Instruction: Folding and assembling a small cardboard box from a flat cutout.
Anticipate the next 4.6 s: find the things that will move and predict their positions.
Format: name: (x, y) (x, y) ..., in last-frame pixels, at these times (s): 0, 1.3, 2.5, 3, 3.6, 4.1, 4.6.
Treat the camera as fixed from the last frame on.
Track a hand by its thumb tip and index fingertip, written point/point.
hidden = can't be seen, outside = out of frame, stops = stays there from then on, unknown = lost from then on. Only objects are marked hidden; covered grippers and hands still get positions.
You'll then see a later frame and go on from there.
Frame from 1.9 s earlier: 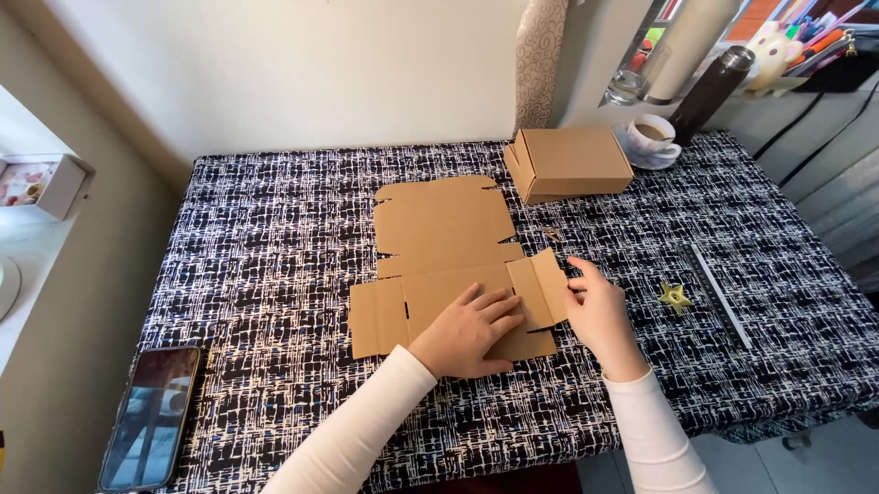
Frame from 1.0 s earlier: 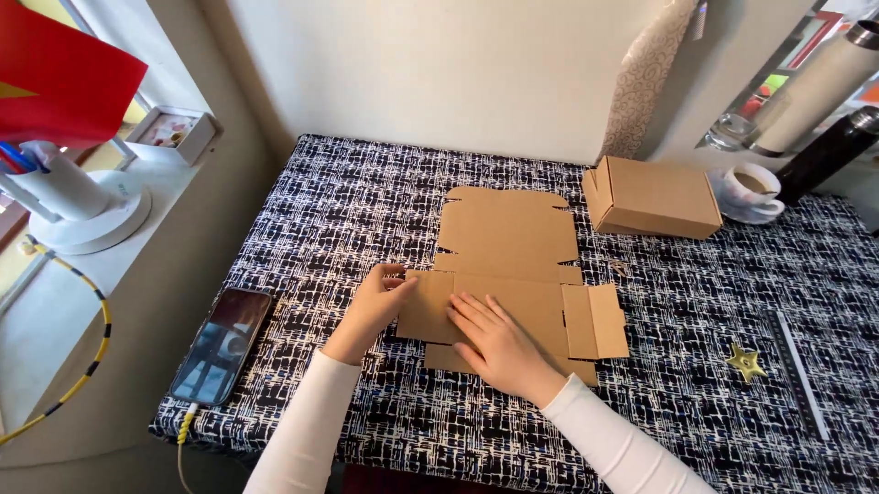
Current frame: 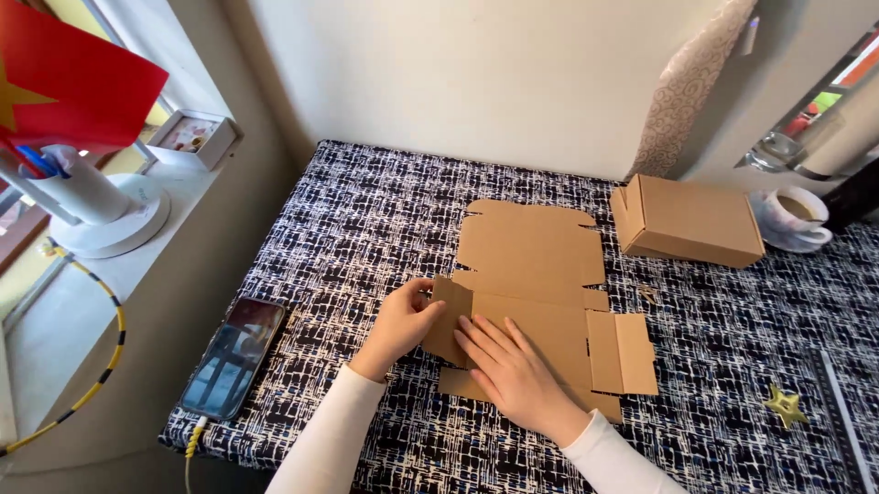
left hand: (443, 302)/(441, 289) (437, 313)/(442, 298) (481, 369)/(504, 358) (487, 381)/(478, 363) (435, 380)/(467, 383) (454, 372)/(459, 379) (446, 377)/(470, 381)
right hand: (469, 372)/(454, 333) (461, 401)/(452, 351) (583, 394)/(573, 370) (592, 403)/(584, 363) (633, 425)/(596, 402) (623, 426)/(593, 402) (621, 426)/(589, 399)

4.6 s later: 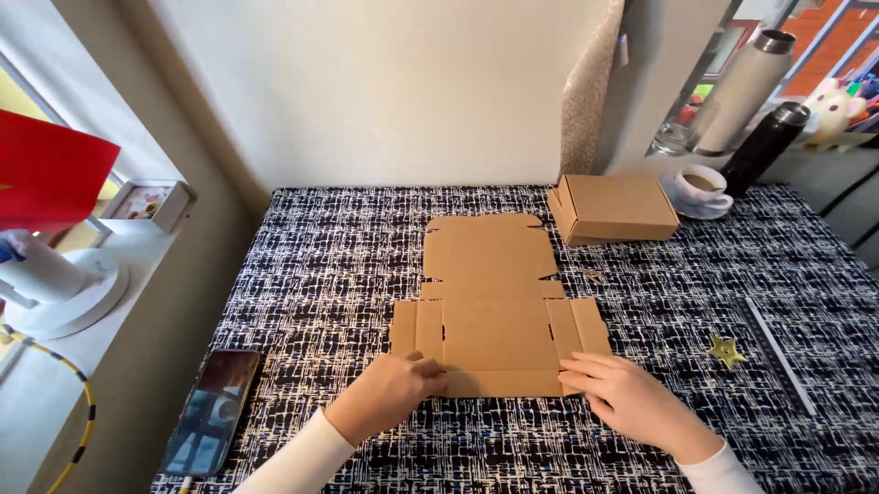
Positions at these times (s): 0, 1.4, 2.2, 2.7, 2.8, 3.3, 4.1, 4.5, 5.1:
left hand: (425, 384)/(447, 384) (479, 323)/(467, 289) (454, 309)/(429, 281) (432, 299)/(423, 277) (430, 294)/(423, 275) (442, 289)/(417, 275) (445, 268)/(422, 255) (445, 257)/(429, 249) (450, 258)/(449, 253)
right hand: (589, 396)/(557, 378) (543, 284)/(565, 272) (512, 297)/(505, 282) (497, 314)/(488, 296) (496, 315)/(488, 295) (492, 321)/(483, 297) (549, 276)/(561, 252) (566, 253)/(573, 249) (562, 252)/(560, 251)

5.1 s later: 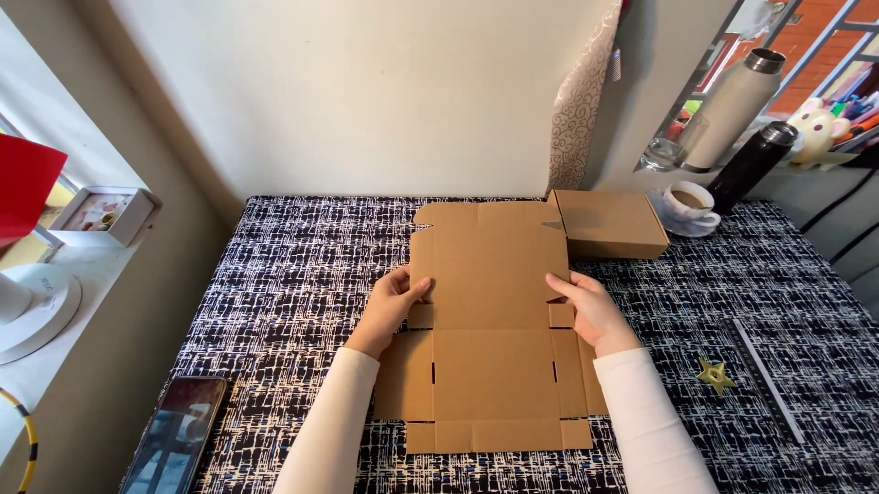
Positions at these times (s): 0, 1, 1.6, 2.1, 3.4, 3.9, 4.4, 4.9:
flat brown cardboard box cutout: (490, 324) (493, 328) (493, 329) (489, 341) (482, 349) (486, 339) (485, 358) (483, 356)
left hand: (432, 280)/(431, 274) (422, 261)/(429, 272) (439, 266)/(434, 267) (432, 286)/(420, 285) (439, 301)/(427, 275) (433, 287)/(426, 265) (433, 274)/(415, 274) (429, 265)/(413, 260)
right hand: (549, 273)/(547, 270) (557, 263)/(553, 264) (545, 268)/(549, 264) (530, 279)/(535, 280) (528, 293)/(531, 295) (542, 271)/(543, 265) (539, 261)/(549, 255) (519, 260)/(529, 262)

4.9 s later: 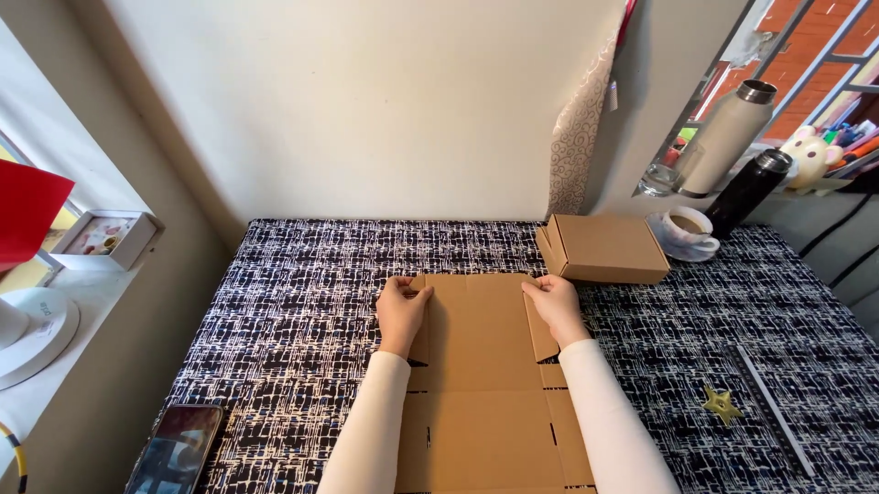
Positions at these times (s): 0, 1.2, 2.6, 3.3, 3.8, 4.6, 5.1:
flat brown cardboard box cutout: (483, 384) (484, 387) (485, 360) (481, 345) stops
left hand: (430, 291)/(413, 285) (429, 295)/(425, 286) (446, 358)/(430, 319) (429, 354)/(425, 332) (432, 352)/(431, 333) (445, 344)/(444, 325) (449, 343)/(444, 321)
right hand: (519, 286)/(530, 288) (520, 291)/(521, 286) (538, 357)/(534, 326) (525, 346)/(542, 322) (527, 348)/(534, 328) (526, 333)/(531, 312) (521, 338)/(524, 314)

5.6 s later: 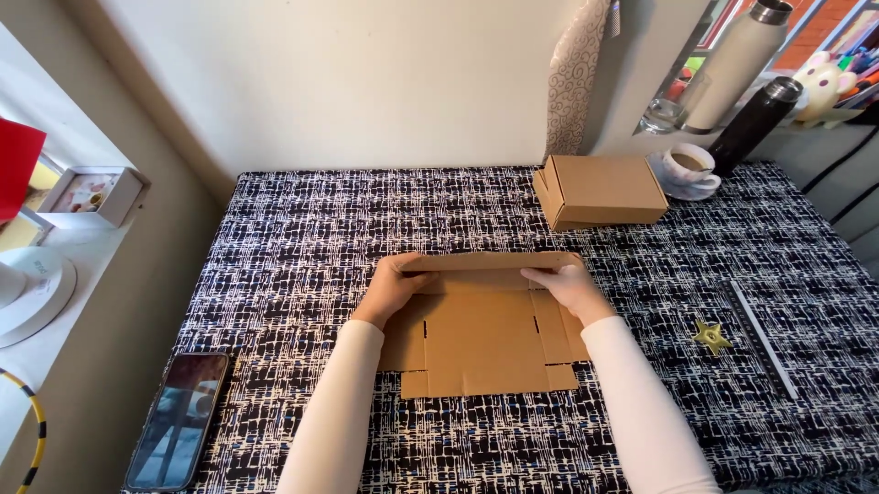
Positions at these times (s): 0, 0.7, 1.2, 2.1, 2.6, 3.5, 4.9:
flat brown cardboard box cutout: (478, 288) (481, 301) (482, 302) (491, 356) (493, 356) (490, 353) (478, 305)
left hand: (435, 281)/(437, 272) (436, 291)/(440, 273) (444, 262)/(426, 249) (449, 269)/(434, 243) (451, 274)/(445, 250) (454, 272)/(441, 262) (505, 423)/(502, 346)
right hand: (524, 276)/(525, 266) (526, 282)/(519, 267) (523, 256)/(532, 230) (511, 262)/(514, 236) (498, 264)/(499, 244) (502, 264)/(508, 262) (500, 399)/(489, 340)

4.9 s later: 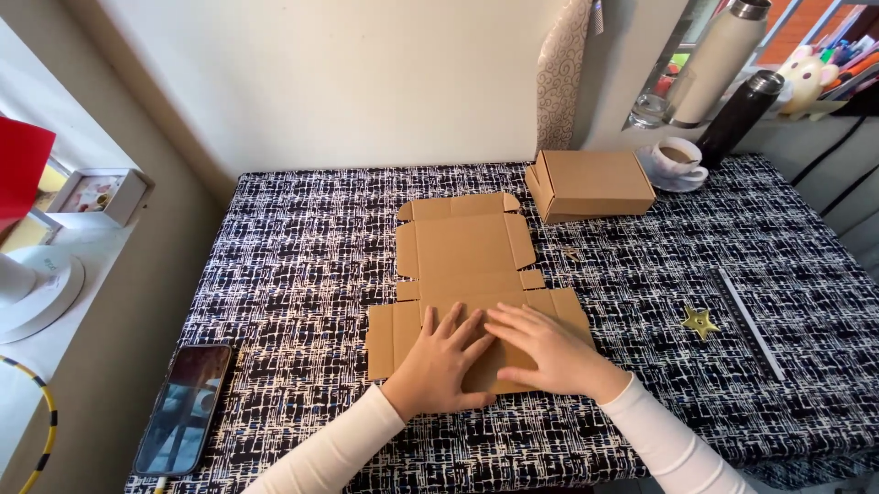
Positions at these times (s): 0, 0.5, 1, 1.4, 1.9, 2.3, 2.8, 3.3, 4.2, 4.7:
flat brown cardboard box cutout: (471, 291) (469, 288) (478, 267) stops
left hand: (497, 402)/(495, 330) (491, 387)/(487, 339) (407, 298)/(386, 285) (391, 279)/(379, 267) (429, 295)/(427, 274) (421, 299)/(409, 274) (430, 311)/(412, 274) (440, 319)/(420, 272) (446, 331)/(421, 271) (452, 350)/(426, 263)
right hand: (493, 379)/(482, 324) (492, 390)/(480, 328) (490, 368)/(484, 322) (491, 362)/(485, 324) (490, 363)/(484, 323) (572, 293)/(582, 275) (579, 286)/(584, 267) (550, 300)/(559, 264) (526, 356)/(538, 276) (535, 363)/(548, 265)

